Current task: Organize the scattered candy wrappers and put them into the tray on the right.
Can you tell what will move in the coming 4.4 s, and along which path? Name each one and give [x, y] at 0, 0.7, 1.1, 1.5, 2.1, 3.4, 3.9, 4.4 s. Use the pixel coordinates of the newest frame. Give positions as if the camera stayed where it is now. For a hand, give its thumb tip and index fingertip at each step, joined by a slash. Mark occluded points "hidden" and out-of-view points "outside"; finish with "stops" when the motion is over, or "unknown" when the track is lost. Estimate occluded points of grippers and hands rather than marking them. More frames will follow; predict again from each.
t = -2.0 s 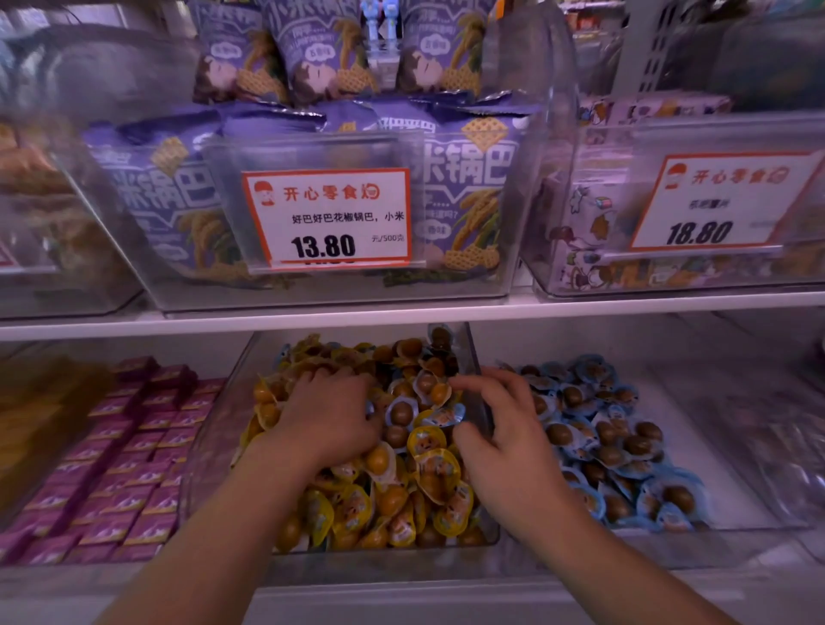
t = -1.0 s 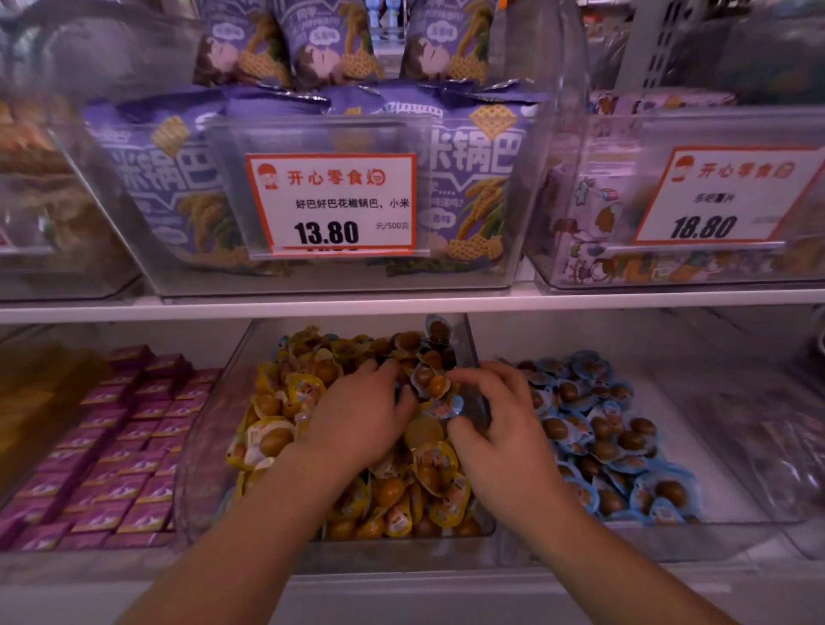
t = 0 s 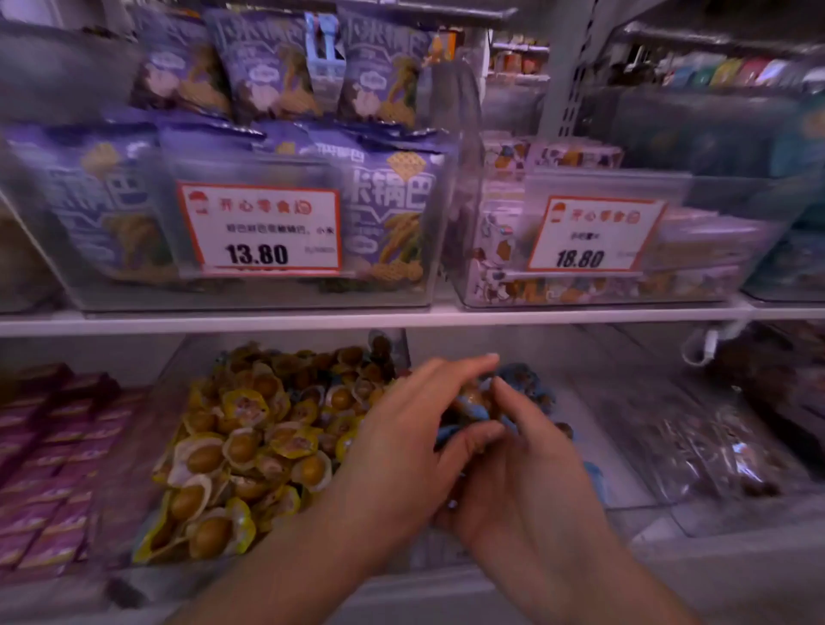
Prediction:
blue-wrapped egg candy: [382, 427] [382, 427] [382, 427] [382, 427] [350, 415] [426, 355] [450, 364] hidden
blue-wrapped egg candy: hidden hidden hidden hidden hidden [372, 437] [413, 384] hidden
left hand: [503, 423]/[500, 359] [377, 413]/[381, 398] [297, 402]/[275, 409] [330, 435]/[324, 414] [348, 416]/[346, 388] [391, 438]/[371, 418] [414, 379]/[407, 376] [433, 366]/[435, 337]
right hand: [486, 383]/[433, 380] [564, 364]/[536, 377] [407, 395]/[400, 381] [363, 443]/[373, 422] [354, 427]/[369, 419] [429, 354]/[421, 340] [458, 364]/[443, 373] [505, 390]/[493, 392]

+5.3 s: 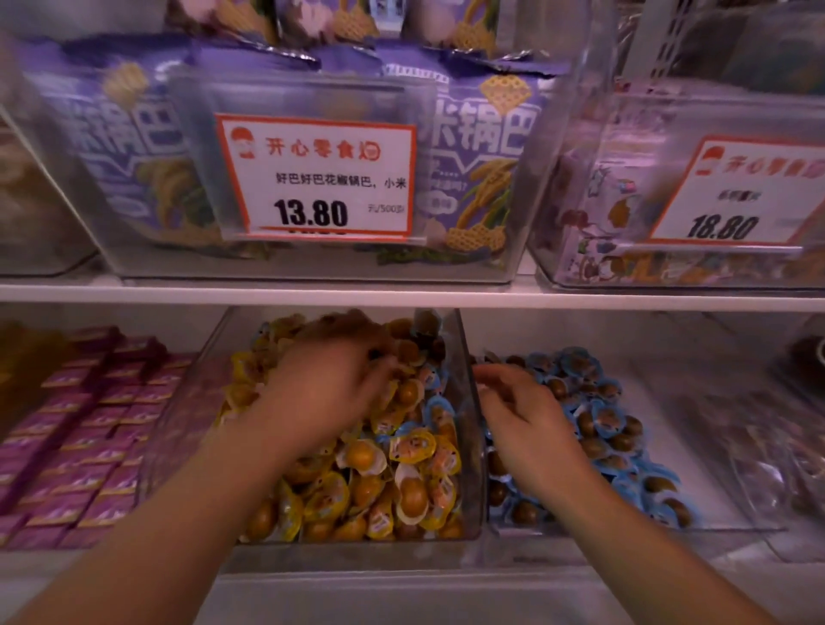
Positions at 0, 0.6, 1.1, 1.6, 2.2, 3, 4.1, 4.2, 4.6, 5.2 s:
bunch of blue-wrapped egg candies: [433, 410] [434, 393] [422, 384] [378, 380] [558, 381] hidden hidden hidden hidden hidden
blue-wrapped egg candy: hidden hidden hidden hidden hidden [399, 452] [399, 452] [399, 452] [390, 428] [358, 393]
left hand: [393, 364]/[391, 356] [453, 423]/[439, 343] [433, 390]/[438, 377] [378, 350]/[401, 350] [399, 404]/[409, 383] [356, 378]/[351, 374] [397, 430]/[409, 402] [392, 429]/[413, 406] [409, 437]/[416, 412] [370, 359]/[371, 334]
right hand: [478, 385]/[467, 368] [481, 388]/[464, 370] [477, 388]/[464, 373] [443, 375]/[421, 363] [550, 340]/[537, 337] [444, 399]/[437, 365] [445, 402]/[437, 368] [445, 403]/[436, 368] [447, 406]/[436, 367] [413, 364]/[366, 368]

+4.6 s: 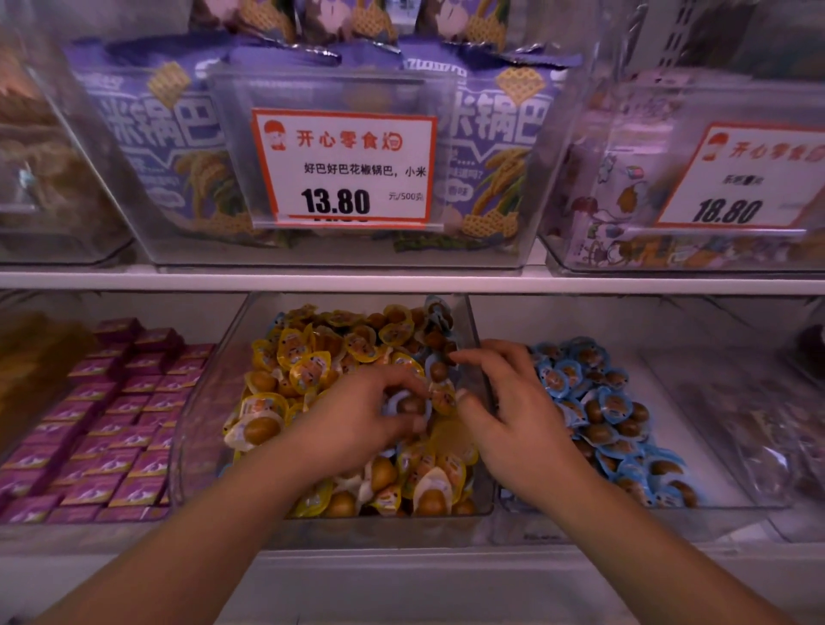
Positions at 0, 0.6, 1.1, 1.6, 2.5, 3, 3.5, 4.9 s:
blue-wrapped egg candy: [409, 406] [388, 363] [473, 377] hidden hidden hidden hidden hidden
blue-wrapped egg candy: [437, 313] [437, 313] [437, 313] [437, 313] [441, 326] [443, 332] [375, 336] [609, 382]
left hand: [422, 421]/[428, 397] [387, 344]/[387, 320] [485, 458]/[443, 301] [432, 426]/[429, 389] [464, 349]/[443, 326] [457, 358]/[457, 329] [401, 332]/[407, 329] [521, 394]/[519, 340]
right hand: [459, 390]/[448, 353] [428, 348]/[383, 351] [417, 381]/[398, 364] [544, 324]/[553, 313] [466, 378]/[465, 328] [467, 380]/[466, 326] [464, 378]/[468, 324] [604, 360]/[585, 362]

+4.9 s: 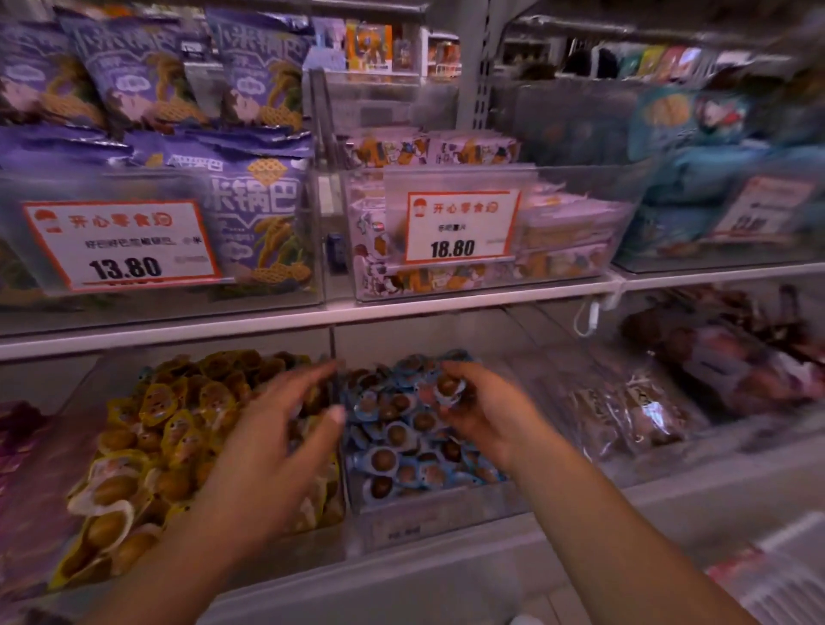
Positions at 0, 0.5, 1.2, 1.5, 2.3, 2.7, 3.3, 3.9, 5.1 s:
blue-wrapped egg candy: hidden hidden hidden hidden [228, 389] [226, 406] [228, 424] [219, 444] hidden
yellow-wrapped egg candy: hidden hidden hidden hidden [230, 405] [205, 387] [191, 403] hidden hidden
left hand: [346, 410]/[346, 363] [313, 437]/[320, 392] [296, 392]/[304, 360] [313, 396]/[313, 381] [221, 369]/[224, 361] [204, 407]/[220, 415] [168, 401]/[175, 389] [137, 462]/[169, 454] [110, 552]/[114, 465]
right hand: [444, 368]/[431, 372] [313, 418]/[317, 369] [316, 411]/[308, 374] [310, 409]/[304, 374] [301, 406]/[305, 358] [171, 457]/[207, 381] [237, 437]/[205, 410] [204, 459]/[207, 435] [255, 512]/[230, 474]

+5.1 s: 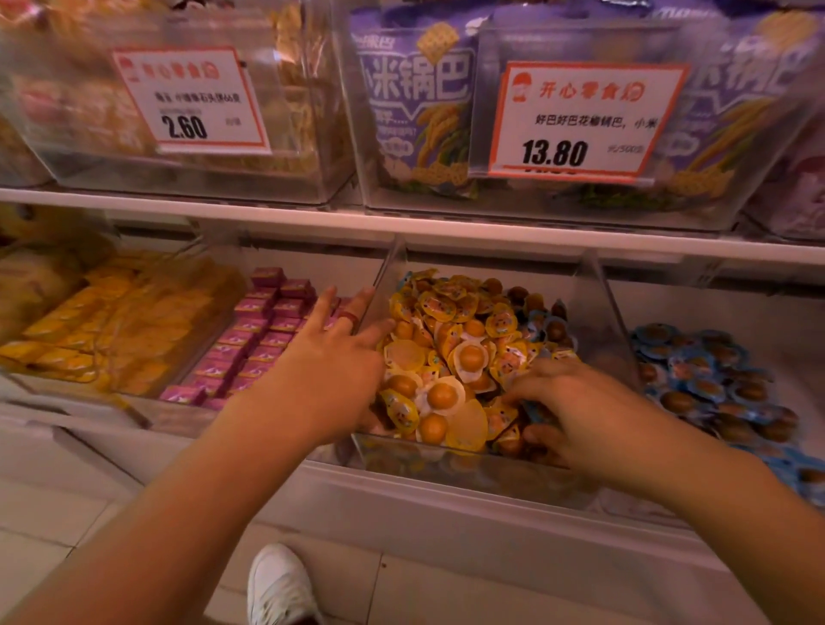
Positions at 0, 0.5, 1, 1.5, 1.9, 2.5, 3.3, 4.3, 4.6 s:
blue-wrapped egg candy: hidden hidden hidden [533, 361] [742, 348] hidden hidden hidden hidden
bunch of blue-wrapped egg candies: hidden hidden hidden hidden hidden hidden hidden [430, 347] [448, 337]
left hand: [393, 420]/[391, 350] [375, 388]/[389, 375] [390, 404]/[373, 365] [575, 369]/[572, 318] [525, 356]/[513, 331] [579, 370]/[554, 322] [366, 326]/[370, 296] stops
right hand: [514, 432]/[488, 389] [510, 418]/[485, 373] [504, 407]/[484, 359] [542, 320]/[496, 324] [734, 311]/[729, 315] [703, 306]/[678, 290] [476, 362]/[467, 340] [453, 330]/[459, 316] [389, 378]/[393, 336]

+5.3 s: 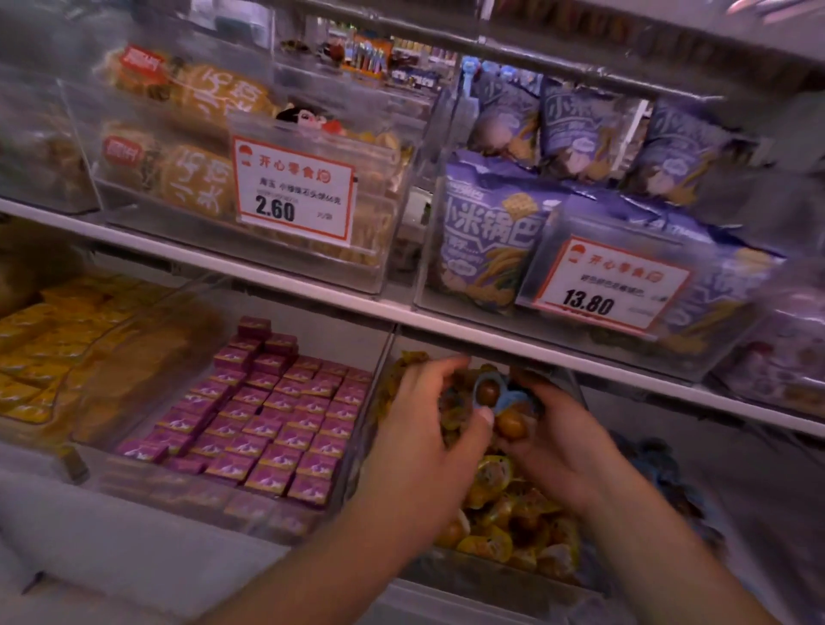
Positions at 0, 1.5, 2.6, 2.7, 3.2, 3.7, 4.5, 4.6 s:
bunch of blue-wrapped egg candies: [503, 405] [580, 436] hidden hidden hidden hidden hidden hidden
blue-wrapped egg candy: hidden hidden hidden hidden [404, 446] [403, 455] [532, 407] [535, 427]
left hand: [489, 406]/[473, 358] [623, 467]/[589, 383] [387, 402]/[396, 390] [384, 403]/[393, 387] [382, 405]/[392, 380] [382, 404]/[394, 382] [440, 455]/[435, 424] [439, 456]/[430, 424]
right hand: [505, 372]/[475, 376] [574, 417]/[560, 407] [403, 459]/[384, 417] [385, 453]/[370, 422] [392, 475]/[386, 443] [386, 489]/[379, 460] [510, 412]/[516, 411] [515, 432]/[522, 432]

